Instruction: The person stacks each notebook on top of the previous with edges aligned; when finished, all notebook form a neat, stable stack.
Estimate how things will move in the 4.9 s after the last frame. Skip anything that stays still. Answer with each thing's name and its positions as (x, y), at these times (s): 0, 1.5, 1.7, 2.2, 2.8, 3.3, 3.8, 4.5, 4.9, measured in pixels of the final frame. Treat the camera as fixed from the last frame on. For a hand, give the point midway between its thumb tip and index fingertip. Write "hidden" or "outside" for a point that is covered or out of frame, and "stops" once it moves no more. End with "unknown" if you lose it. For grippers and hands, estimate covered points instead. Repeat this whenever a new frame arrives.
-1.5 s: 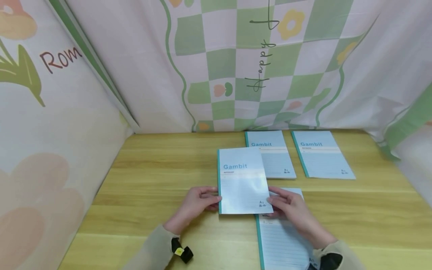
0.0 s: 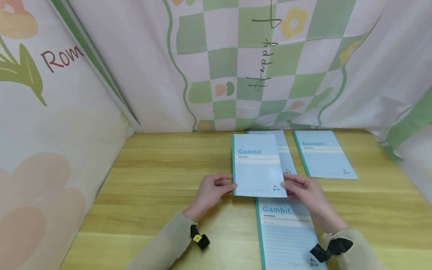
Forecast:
light blue Gambit notebook: (257, 165) (273, 150) (273, 153) stops
left hand: (244, 181) (264, 164) (263, 165) (262, 164) (261, 165) (262, 166) (256, 164) (257, 179) (262, 196)
right hand: (291, 176) (306, 160) (304, 162) (303, 162) (302, 166) (302, 165) (308, 163) (313, 177) (313, 186)

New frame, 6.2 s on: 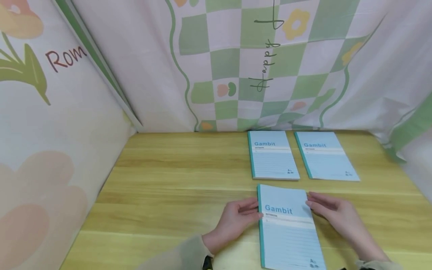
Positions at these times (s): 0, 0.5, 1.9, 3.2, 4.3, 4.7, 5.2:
light blue Gambit notebook: (290, 227) (291, 229) (287, 217) (279, 189) (277, 165) (277, 160) (275, 155)
left hand: (269, 206) (273, 203) (272, 195) (259, 175) (263, 182) (262, 176) (264, 169)
right hand: (317, 198) (318, 199) (316, 201) (313, 196) (309, 170) (308, 165) (306, 163)

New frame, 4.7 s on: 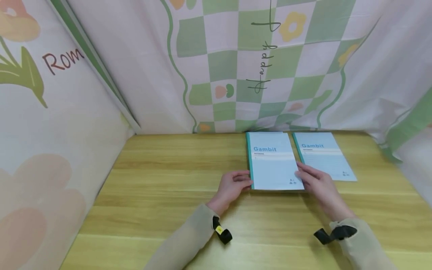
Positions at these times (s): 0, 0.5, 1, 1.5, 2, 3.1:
left hand: (261, 177) (263, 170) (263, 168) (261, 168) (261, 168) (259, 163)

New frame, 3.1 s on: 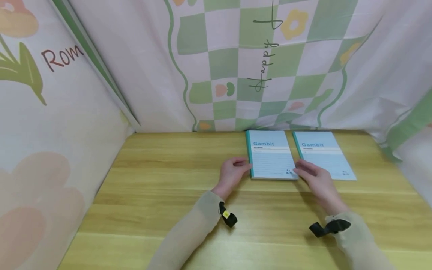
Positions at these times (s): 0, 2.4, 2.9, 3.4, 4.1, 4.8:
light blue Gambit notebook: (323, 154) (322, 154) (322, 154) (324, 161) (327, 172) (329, 174)
left hand: (259, 162) (326, 184) (325, 183) (326, 190) (327, 203) (325, 193)
right hand: (306, 162) (360, 169) (360, 168) unknown

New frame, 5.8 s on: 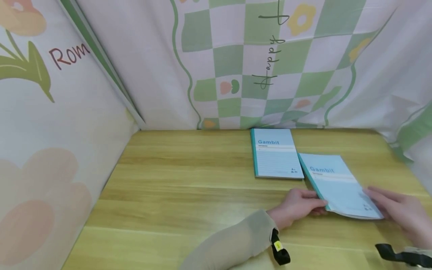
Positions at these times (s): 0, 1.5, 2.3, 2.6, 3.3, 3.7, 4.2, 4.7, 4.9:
light blue Gambit notebook: (337, 185) (327, 165) (306, 155) (301, 154) (285, 153) (280, 153) stops
left hand: (335, 201) (309, 180) (291, 170) (286, 172) (274, 168) (269, 167) stops

